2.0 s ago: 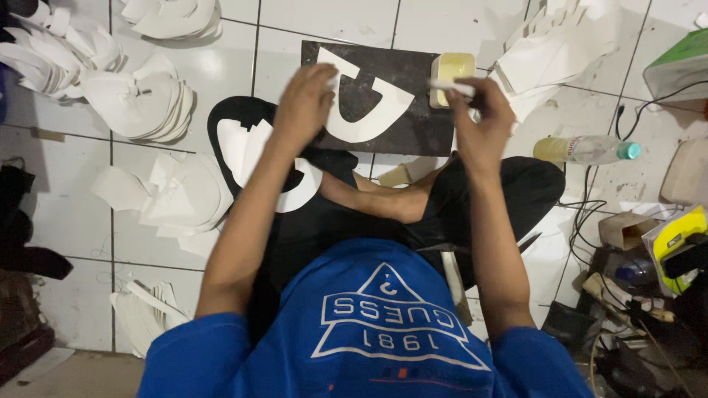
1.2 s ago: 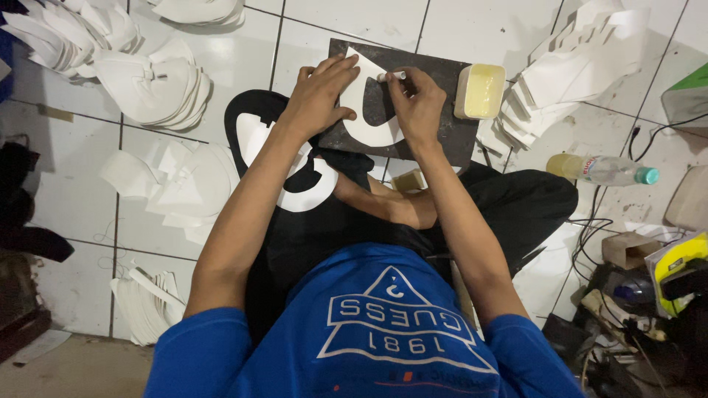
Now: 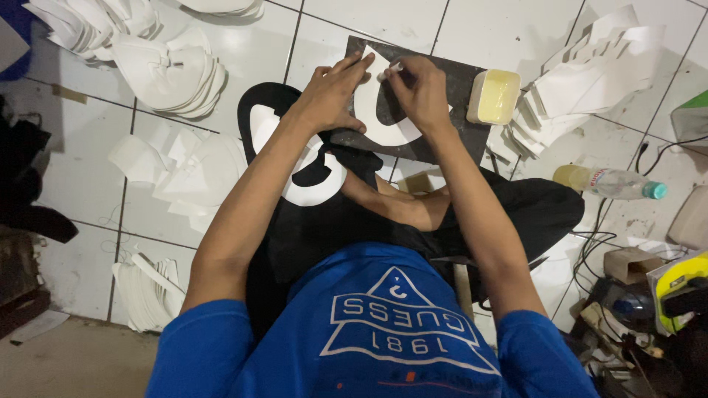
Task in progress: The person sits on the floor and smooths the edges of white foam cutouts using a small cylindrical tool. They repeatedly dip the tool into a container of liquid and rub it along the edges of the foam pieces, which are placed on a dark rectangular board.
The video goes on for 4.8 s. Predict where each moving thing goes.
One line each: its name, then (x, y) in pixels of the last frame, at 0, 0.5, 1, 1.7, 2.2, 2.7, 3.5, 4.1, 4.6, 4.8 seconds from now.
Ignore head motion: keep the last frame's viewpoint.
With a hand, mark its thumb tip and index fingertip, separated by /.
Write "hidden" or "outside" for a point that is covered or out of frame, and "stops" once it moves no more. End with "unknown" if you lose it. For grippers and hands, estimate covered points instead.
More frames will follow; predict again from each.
small white cylindrical tool: (391, 71) (382, 107) (390, 117) (461, 95) (502, 91) (517, 124) (423, 88) (430, 96) (407, 122) (412, 120)
left hand: (364, 136)/(371, 56) (365, 134)/(373, 56) (364, 135)/(373, 57) (361, 127)/(368, 73) (386, 154)/(399, 136) (413, 170)/(406, 139) (413, 180)/(408, 139) (407, 173)/(407, 139) stops
right hand: (390, 71)/(389, 72) (379, 112)/(382, 113) (383, 119)/(389, 122) (462, 103)/(464, 95) (494, 92)/(497, 89) (511, 125)/(522, 121) (425, 86)/(420, 83) (430, 101)/(436, 97) (406, 125)/(411, 119) (413, 124)/(417, 115)

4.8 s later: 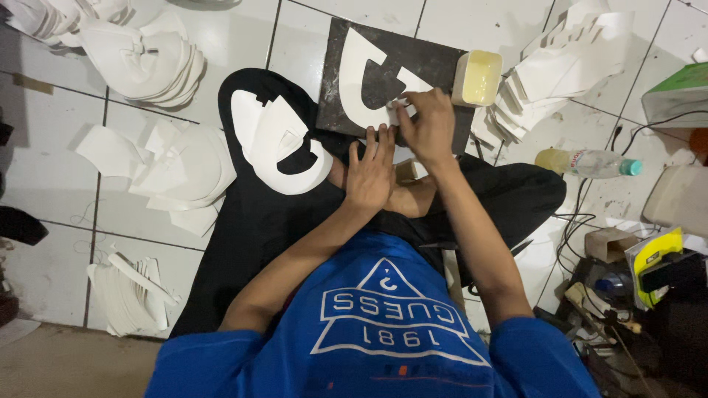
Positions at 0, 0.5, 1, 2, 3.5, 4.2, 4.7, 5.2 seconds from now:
small white cylindrical tool: (397, 104) (376, 109) (412, 97) (416, 90) (510, 108) (483, 186) (503, 183) (523, 179)
white U-shaped foam cutout: (368, 115) (368, 115) (368, 115) (368, 115) (373, 113) (372, 111) (361, 71) outside
left hand: (394, 163)/(392, 128) (399, 156)/(392, 140) (389, 151)/(394, 122) (387, 156)/(392, 124) (382, 135)/(385, 119) (350, 115)/(342, 98) (354, 41)/(334, 29) outside
right hand: (398, 108)/(402, 98) (371, 115)/(376, 107) (408, 100)/(413, 92) (417, 90)/(417, 81) (503, 110)/(514, 107) (482, 187)/(489, 184) (504, 184)/(510, 184) (527, 180)/(529, 179)

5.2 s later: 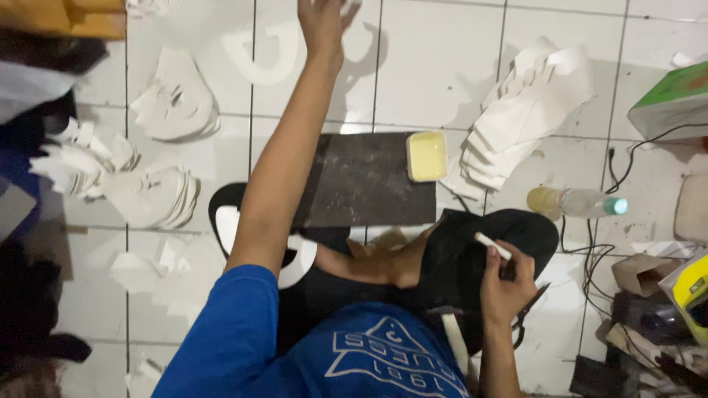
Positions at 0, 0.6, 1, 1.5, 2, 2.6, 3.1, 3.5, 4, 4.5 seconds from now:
small white cylindrical tool: (492, 245) (499, 240) (482, 212) (435, 245) (436, 274) (500, 215) (430, 152) (443, 160) (439, 195) (455, 192)
white U-shaped foam cutout: (356, 46) (343, 76) (343, 76) (343, 76) hidden hidden hidden hidden hidden hidden
white U-shaped foam cutout: (294, 265) (294, 265) (294, 265) (294, 265) (294, 265) (294, 265) (249, 249) (249, 252) (247, 266) (307, 216)
left hand: outside (334, 77)/(324, 77) (321, 61)/(329, 76) (421, 255)/(414, 224) (411, 287)/(411, 276) (247, 259)/(224, 251) (253, 261)/(231, 258) (257, 263)/(234, 261) (250, 274)/(242, 285) (305, 209)/(263, 164)
right hand: (496, 247)/(499, 244) (502, 242)/(506, 239) (488, 214)/(500, 209) (449, 248)/(429, 240) (456, 264)/(433, 283) (500, 217)/(513, 217) (427, 154)/(429, 147) (436, 160)/(441, 157) (432, 194)/(446, 191) (452, 189)/(462, 189)

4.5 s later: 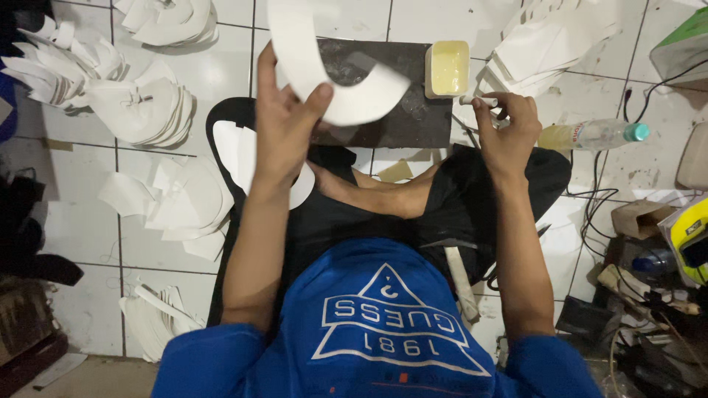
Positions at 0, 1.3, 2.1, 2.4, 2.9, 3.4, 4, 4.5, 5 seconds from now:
small white cylindrical tool: (478, 102) (421, 70) (340, 66) (334, 64) (340, 63) (331, 69) (313, 72) (318, 75) (322, 99)
white U-shaped foam cutout: (327, 97) (344, 126) stops
left hand: (327, 85)/(281, 36) (317, 105)/(309, 73) (320, 112)/(313, 73) (323, 113)/(312, 76) (324, 113)/(307, 65) stops
right hand: (476, 98)/(487, 98) (426, 70)/(430, 66) (339, 62)/(342, 70) (333, 61)/(343, 74) (346, 63)/(342, 52) (331, 68)/(331, 63) (314, 74)/(314, 69) (328, 79)/(315, 73) (337, 102)/(327, 101)

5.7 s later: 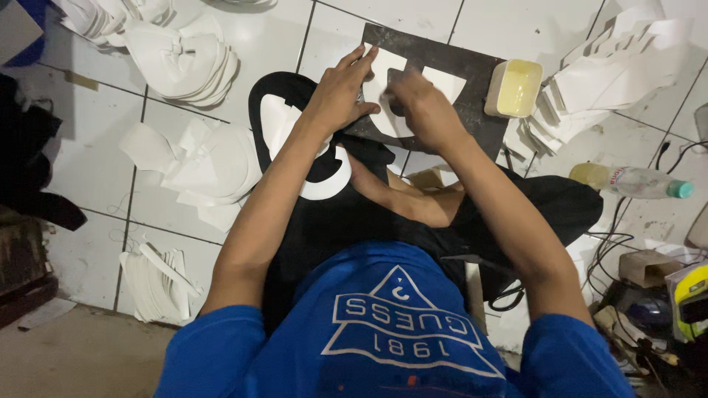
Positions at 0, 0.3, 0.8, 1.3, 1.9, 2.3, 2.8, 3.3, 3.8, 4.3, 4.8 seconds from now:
small white cylindrical tool: (387, 97) (389, 86) (408, 64) (555, 63) (552, 90) (528, 117) (458, 73) (432, 69) (441, 73) (446, 84) (434, 102)
left hand: (377, 112)/(375, 51) (377, 113)/(376, 50) (379, 111)/(376, 50) (376, 105)/(370, 79) (424, 167)/(421, 130) (432, 163)/(427, 125) (414, 165)/(426, 124) (415, 149)/(424, 123) (415, 148)/(424, 122) (411, 158)/(424, 125) (415, 153)/(424, 128)
right hand: (407, 105)/(391, 98) (390, 86)/(391, 85) (418, 68)/(411, 62) (554, 64)/(578, 47) (553, 91)/(562, 82) (523, 120)/(533, 112) (463, 76)/(459, 67) (438, 70)/(437, 67) (445, 77)/(447, 74) (448, 84)/(448, 79) (438, 105)/(436, 94)

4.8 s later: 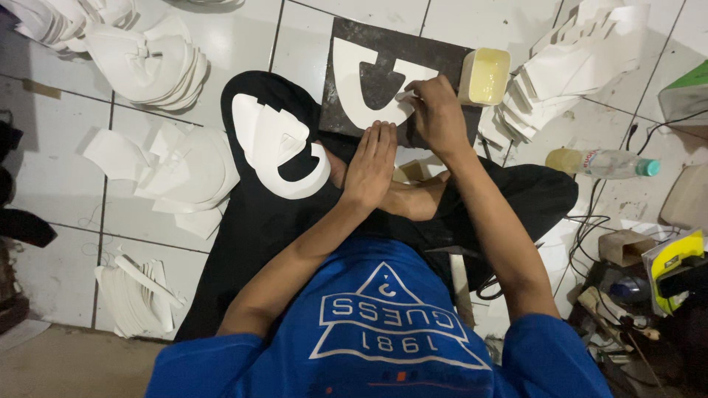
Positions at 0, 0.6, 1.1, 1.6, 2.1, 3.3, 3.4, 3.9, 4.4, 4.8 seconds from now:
small white cylindrical tool: (406, 96) (364, 103) (368, 105) (382, 111) (394, 103) (403, 97) (398, 100) (403, 97) (483, 50) (489, 70)
left hand: (391, 148)/(397, 122) (383, 154)/(388, 140) (385, 153)/(389, 142) (382, 153)/(391, 134) (381, 152)/(394, 126) stops
right hand: (410, 99)/(407, 88) (365, 106)/(364, 99) (370, 109)/(368, 101) (384, 115)/(384, 106) (402, 105)/(397, 97) (406, 102)/(404, 91) (399, 105)/(398, 97) (409, 99)/(404, 90) (485, 54)/(491, 46) (485, 75)/(486, 65)

